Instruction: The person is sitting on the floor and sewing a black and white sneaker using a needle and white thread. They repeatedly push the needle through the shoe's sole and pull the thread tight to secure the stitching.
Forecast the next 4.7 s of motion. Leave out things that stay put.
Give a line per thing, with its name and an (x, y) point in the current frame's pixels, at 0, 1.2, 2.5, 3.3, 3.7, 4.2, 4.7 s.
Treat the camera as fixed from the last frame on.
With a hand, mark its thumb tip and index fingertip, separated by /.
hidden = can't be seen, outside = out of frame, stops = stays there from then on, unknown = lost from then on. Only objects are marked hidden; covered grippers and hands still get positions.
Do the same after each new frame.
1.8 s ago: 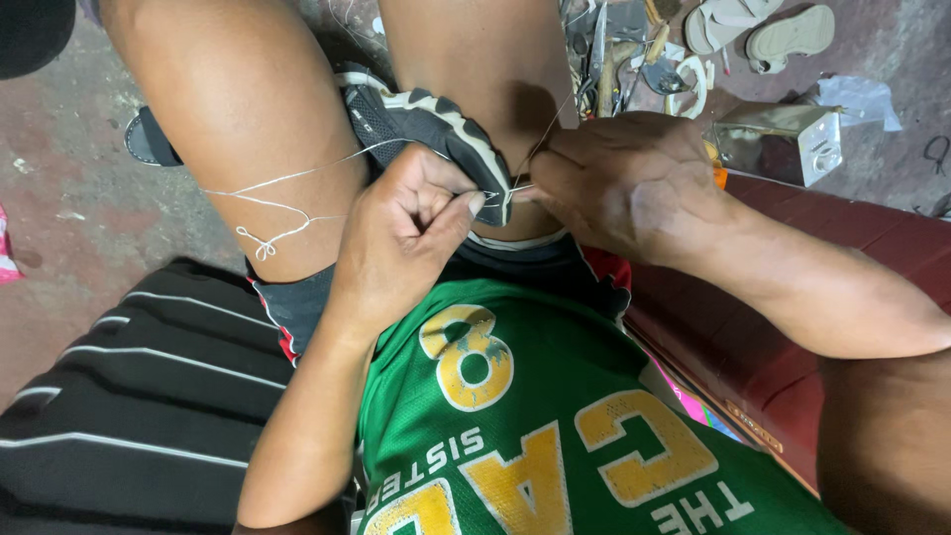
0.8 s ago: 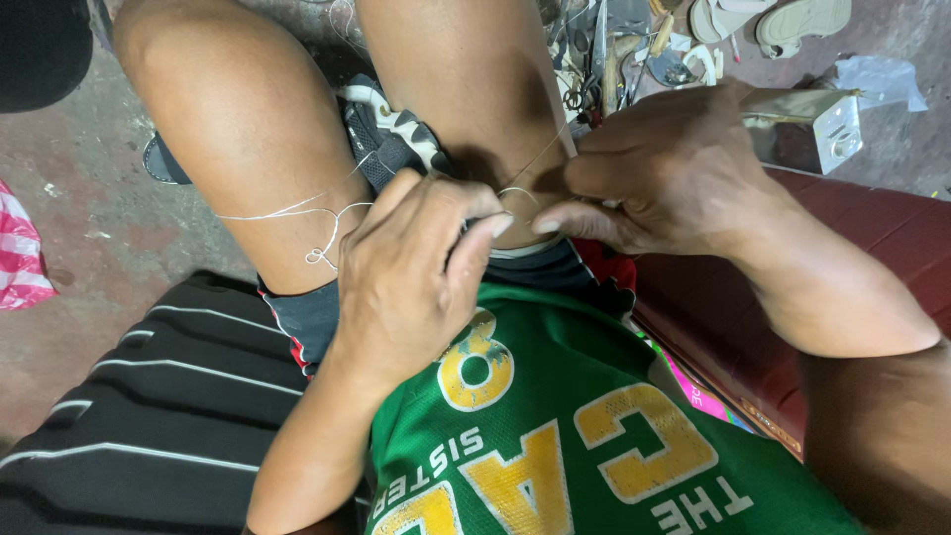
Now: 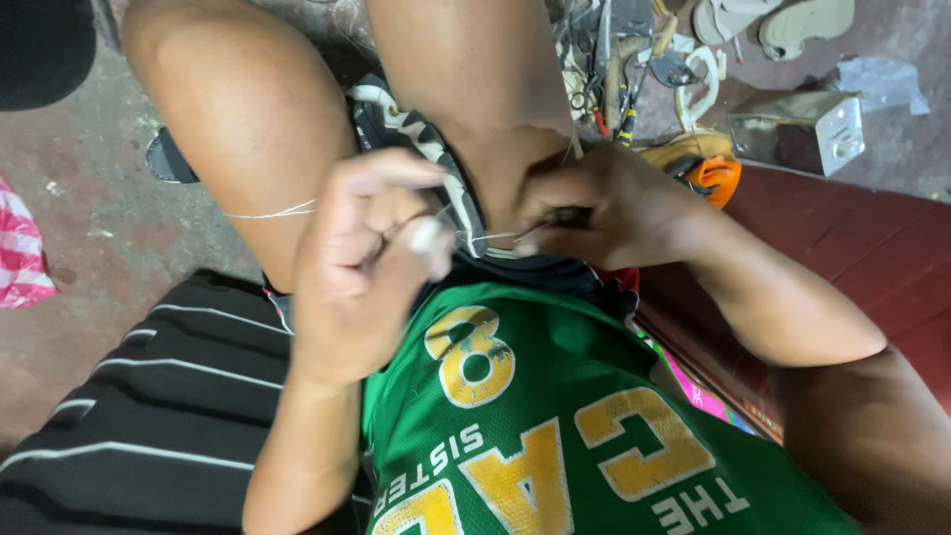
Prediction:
black and white sandal-style shoe: (404, 137) (404, 137) (401, 156) (407, 156) (402, 152) (408, 141) (390, 134)
wooden-handled sewing awl: (562, 217) hidden (521, 209) (506, 216) (522, 204) (510, 180) (495, 149)
white thread: (305, 210) (334, 215) (317, 208) (285, 214) (299, 223) (303, 217) (292, 238)
left hand: (438, 224)/(429, 173) (528, 277)/(451, 126) (212, 209)/(193, 241) (417, 210)/(397, 216) (451, 242)/(430, 213) (487, 224)/(446, 216) (488, 218)/(445, 223)
right hand: (520, 252)/(529, 232) (692, 163)/(661, 126) (476, 237)/(464, 184) (463, 263)/(463, 153) (481, 260)/(491, 160) (494, 174)/(509, 196) (442, 143)/(476, 150)

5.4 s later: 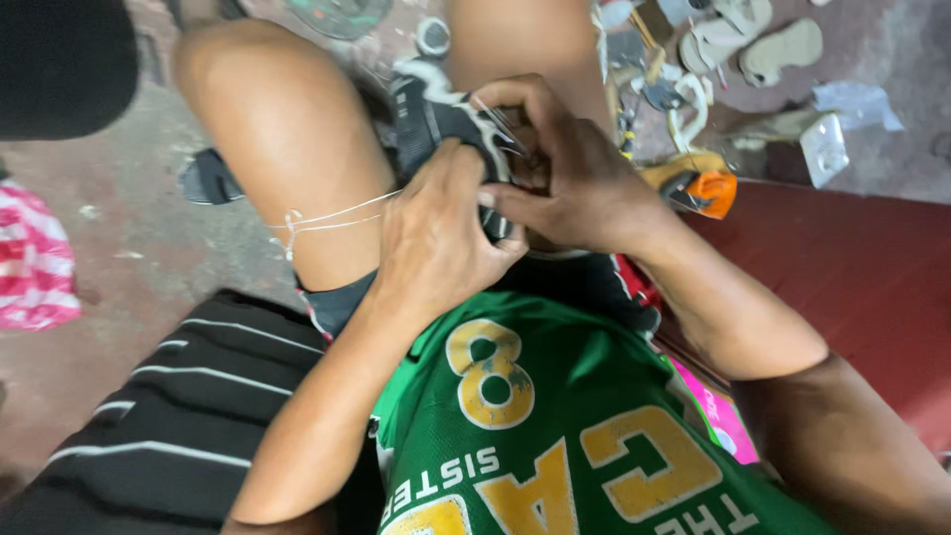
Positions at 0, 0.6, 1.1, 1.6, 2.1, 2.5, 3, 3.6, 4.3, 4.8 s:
black and white sandal-style shoe: (443, 126) (485, 44) (410, 50) (402, 74) (410, 67) (405, 78) (397, 66) (423, 62) (392, 58) (402, 58)
wooden-handled sewing awl: (514, 146) hidden hidden (557, 171) (635, 195) (605, 193) (570, 190) (531, 186) (528, 183) (581, 167)
white thread: (342, 217) (415, 215) (318, 229) (328, 224) (345, 203) (345, 211) (338, 206) (357, 195) (335, 216) (325, 219)
left hand: (513, 216)/(481, 173) (97, 27)/(90, 38) (503, 191)/(502, 166) (475, 183)/(468, 184) (489, 197)/(464, 194) (500, 198)/(460, 210) (509, 196)/(477, 166) (512, 198)/(465, 173) (513, 188)/(481, 162) (496, 167)/(463, 167)
right hand: (489, 192)/(492, 102) (608, 126)/(614, 48) (535, 135)/(538, 66) (517, 183)/(526, 123) (635, 154)/(618, 178) (576, 153)/(580, 182) (637, 159)/(612, 160) (560, 198)/(535, 170) (557, 195)/(535, 170) (560, 178)/(536, 167)

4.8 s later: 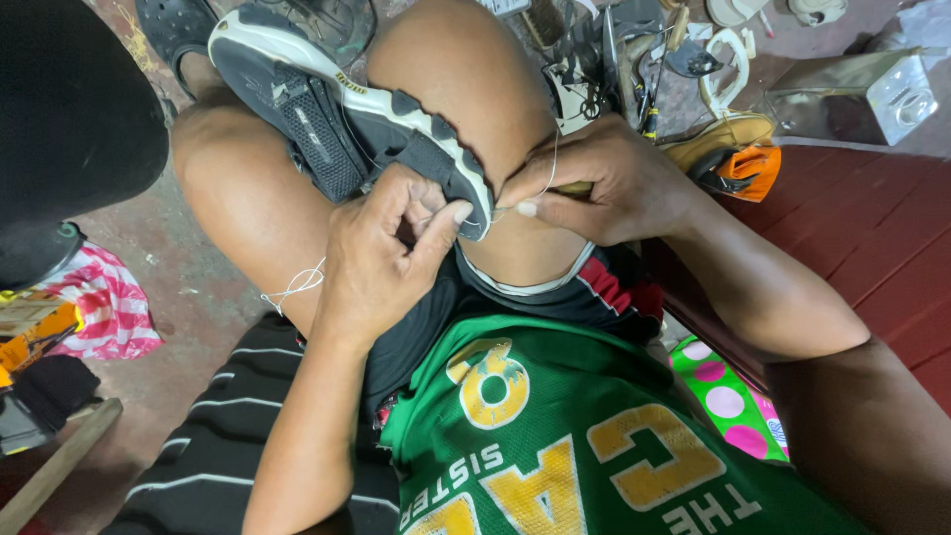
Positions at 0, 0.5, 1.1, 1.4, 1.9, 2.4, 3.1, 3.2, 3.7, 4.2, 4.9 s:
black and white sandal-style shoe: (354, 119) (351, 115) (343, 143) (333, 146) (353, 134) (349, 136) (355, 139) (357, 140) (351, 145) (345, 154) (345, 154)
wooden-handled sewing awl: (556, 192) (550, 196) (545, 208) (546, 195) (526, 209) (498, 215) (476, 221) (480, 221) (497, 212) (552, 225) (523, 273)
white thread: (303, 279) (305, 278) (288, 301) (265, 301) (305, 262) (308, 271) (306, 267) (305, 268) (304, 276) (323, 265) (296, 281)
left hand: (464, 206)/(430, 210) (464, 200)/(430, 206) (461, 255)/(426, 226) (390, 267)/(395, 273) (453, 250)/(430, 218) (449, 236)/(426, 210) (428, 232)/(434, 224) (427, 231)/(430, 221) (430, 229)/(435, 220) (478, 285)/(436, 259) (413, 296)/(386, 245)
right hand: (537, 204)/(508, 199) (519, 205)/(504, 198) (509, 217)/(504, 210) (519, 212)/(504, 203) (496, 218)/(494, 210) (475, 222)/(485, 211) (491, 228)/(490, 218) (504, 227)/(493, 215) (484, 233)/(534, 200) (537, 247)/(587, 216) (471, 303)/(468, 270)

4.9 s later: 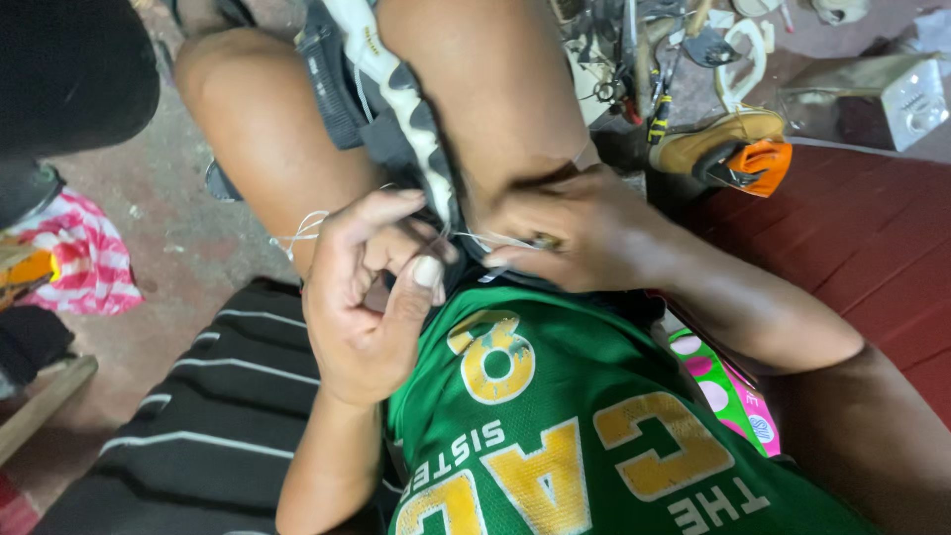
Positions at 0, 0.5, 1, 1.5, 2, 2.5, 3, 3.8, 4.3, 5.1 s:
black and white sandal-style shoe: (379, 92) (379, 92) (379, 92) (379, 92) (367, 102) (353, 100) (363, 91) (359, 104) (375, 94) (375, 81)
wooden-handled sewing awl: (544, 241) hidden hidden hidden (500, 209) (527, 169) (525, 169) (526, 188) (499, 180) (506, 154)
white thread: (309, 226) (329, 221) (330, 221) (320, 225) (304, 227) (290, 239) (400, 204) (263, 227) (272, 211) (283, 214)
left hand: (435, 251)/(412, 194) (509, 244)/(446, 124) (513, 258)/(444, 128) (504, 251)/(424, 134) (429, 228)/(401, 204) (447, 207)/(428, 183) (366, 205)/(359, 247) (451, 211)/(425, 199) (402, 183)/(395, 187) (478, 194)/(431, 182)
right hand: (488, 268)/(486, 234) (482, 221)/(484, 207) (737, 4)/outside (539, 203)/(496, 196) (450, 244)/(449, 155) (474, 210)/(472, 131) (479, 206)/(467, 122) (480, 244)/(485, 92) (455, 224)/(447, 127) (552, 159)/(542, 160)

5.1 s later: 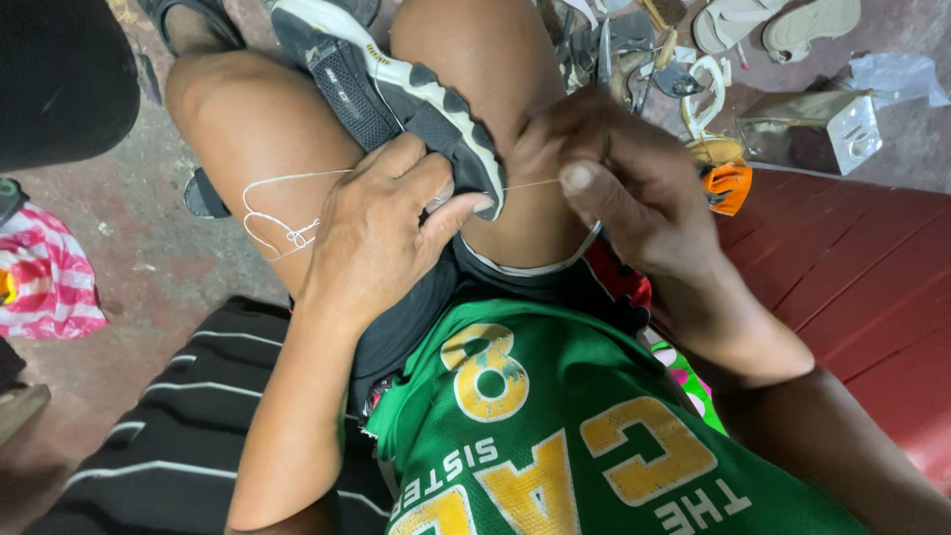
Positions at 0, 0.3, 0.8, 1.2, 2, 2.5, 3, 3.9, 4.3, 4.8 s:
black and white sandal-style shoe: (389, 97) (371, 95) (388, 87) (397, 88) (401, 93) (376, 92) (378, 93) (372, 101) (359, 112) (374, 111)
wooden-handled sewing awl: (509, 167) (513, 155) hidden hidden (520, 195) (507, 169) (544, 179) (537, 176) (582, 139) (563, 159)
white thread: (290, 226) (282, 233) (284, 226) (290, 216) (295, 216) (281, 225) (282, 223) (275, 229) (276, 240) (286, 233)
left hand: (480, 206)/(434, 194) (483, 197)/(438, 180) (489, 193)/(439, 188) (454, 185)/(457, 174) (462, 186)/(463, 170) (464, 179)/(459, 158) (469, 178)/(459, 169) (457, 177)/(442, 178) (449, 217)/(424, 210) (436, 179)/(444, 167)
right hand: (554, 172)/(544, 172) (456, 131)/(485, 150) (494, 104)/(512, 136) (592, 149)/(554, 142) (556, 195)/(512, 175) (551, 183)/(516, 178) (533, 181)/(514, 179) (519, 180)/(515, 177) (555, 147)/(553, 149) (540, 162)/(533, 164)

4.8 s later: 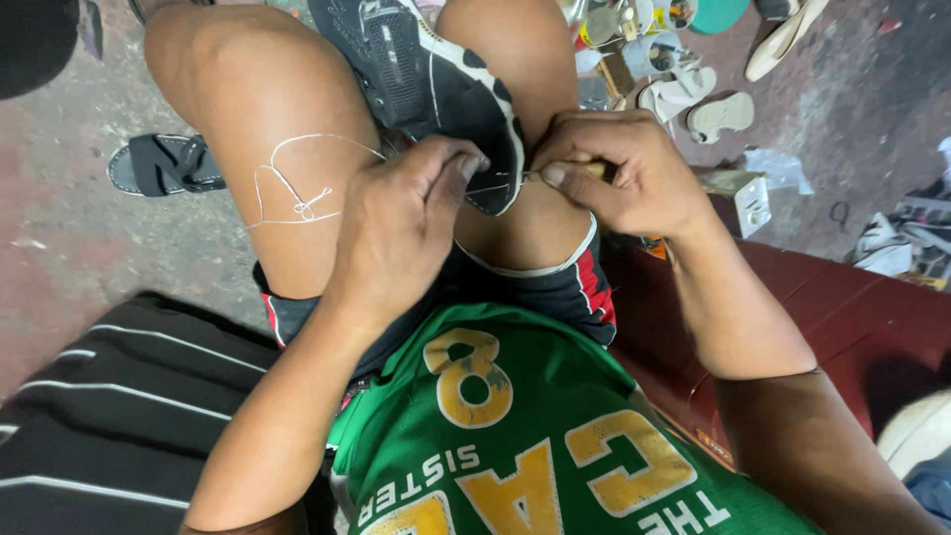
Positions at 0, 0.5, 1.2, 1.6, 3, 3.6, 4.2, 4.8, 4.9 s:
black and white sandal-style shoe: (431, 82) (437, 62) (437, 70) (453, 59) (453, 59) (453, 59) (436, 82) (431, 79) (439, 80)
wooden-handled sewing awl: (576, 171) (525, 175) (542, 176) (601, 197) hidden hidden (527, 203) (531, 201) (556, 206)
white thread: (297, 193) (315, 171) (310, 187) (324, 182) (327, 191) (343, 184) (428, 196) (319, 186) (324, 171)
left hand: (465, 165)/(474, 155) (476, 177)/(473, 170) (485, 186)/(475, 183) (515, 232)/(492, 180) (535, 255)/(495, 110) (523, 237)/(500, 136) (422, 189)/(378, 236) (472, 207)/(462, 174) (473, 205)/(460, 185)
right hand: (554, 171)/(548, 171) (538, 174)/(528, 166) (527, 200)/(589, 185) (573, 216)/(634, 192) (762, 97)/(759, 51) (558, 221)/(539, 175) (474, 221)/(481, 158) (481, 243)/(496, 128) (510, 264)/(526, 125)

